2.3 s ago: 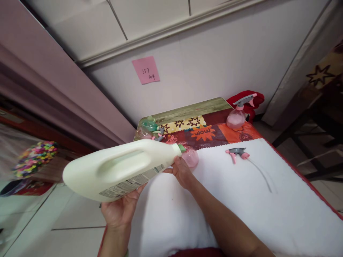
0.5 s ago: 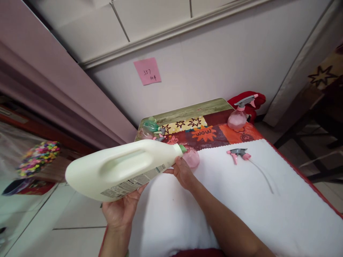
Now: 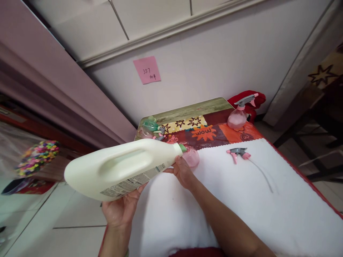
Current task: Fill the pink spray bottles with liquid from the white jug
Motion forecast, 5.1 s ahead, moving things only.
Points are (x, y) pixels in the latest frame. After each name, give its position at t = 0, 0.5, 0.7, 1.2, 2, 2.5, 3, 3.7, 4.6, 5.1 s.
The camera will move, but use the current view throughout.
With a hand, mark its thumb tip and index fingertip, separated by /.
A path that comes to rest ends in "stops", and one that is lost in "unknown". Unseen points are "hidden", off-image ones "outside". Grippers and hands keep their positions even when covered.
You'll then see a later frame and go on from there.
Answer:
white plastic jug: (122, 168) (122, 169) (122, 169) (122, 169) (121, 169) (121, 169) (121, 169) (121, 168) (136, 161) (139, 165)
left hand: (106, 186)/(110, 168) (107, 187)/(111, 168) (105, 186)/(110, 169) (107, 187)/(111, 170) (106, 186)/(110, 168) (105, 186)/(110, 169) (107, 185)/(110, 168) (106, 186)/(111, 169) (138, 177)/(138, 167) (171, 211)/(173, 203)
right hand: (177, 155)/(168, 150) (177, 155)/(168, 150) (177, 155)/(168, 150) (177, 155)/(168, 150) (177, 155)/(167, 150) (177, 155)/(168, 149) (177, 155)/(168, 149) (177, 155)/(168, 149) (120, 185)/(129, 159) (116, 174)/(130, 154)

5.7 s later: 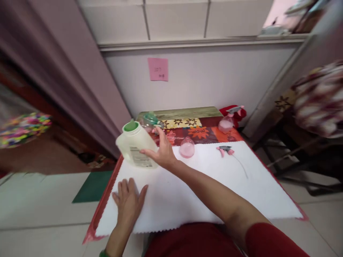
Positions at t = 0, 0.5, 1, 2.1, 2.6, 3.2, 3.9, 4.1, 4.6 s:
pink spray bottle body: (187, 148) (187, 148) (188, 148) (190, 155) (187, 156) (187, 159) stops
pink and grey spray head with tube: (226, 150) (225, 148) (228, 145) (204, 122) (196, 132) (199, 136) stops
left hand: (144, 185)/(132, 178) (194, 157)/(177, 145) (197, 154)/(184, 143) (196, 163)/(185, 149) (182, 158)/(184, 149) (174, 152)/(196, 159) stops
right hand: (140, 151)/(155, 127) (232, 151)/(235, 152) (229, 147)/(232, 151) (202, 124)/(200, 121) (192, 135)/(189, 135) (194, 138)/(191, 140) (197, 137)/(191, 136) (196, 138)/(192, 140) (197, 137)/(192, 137)

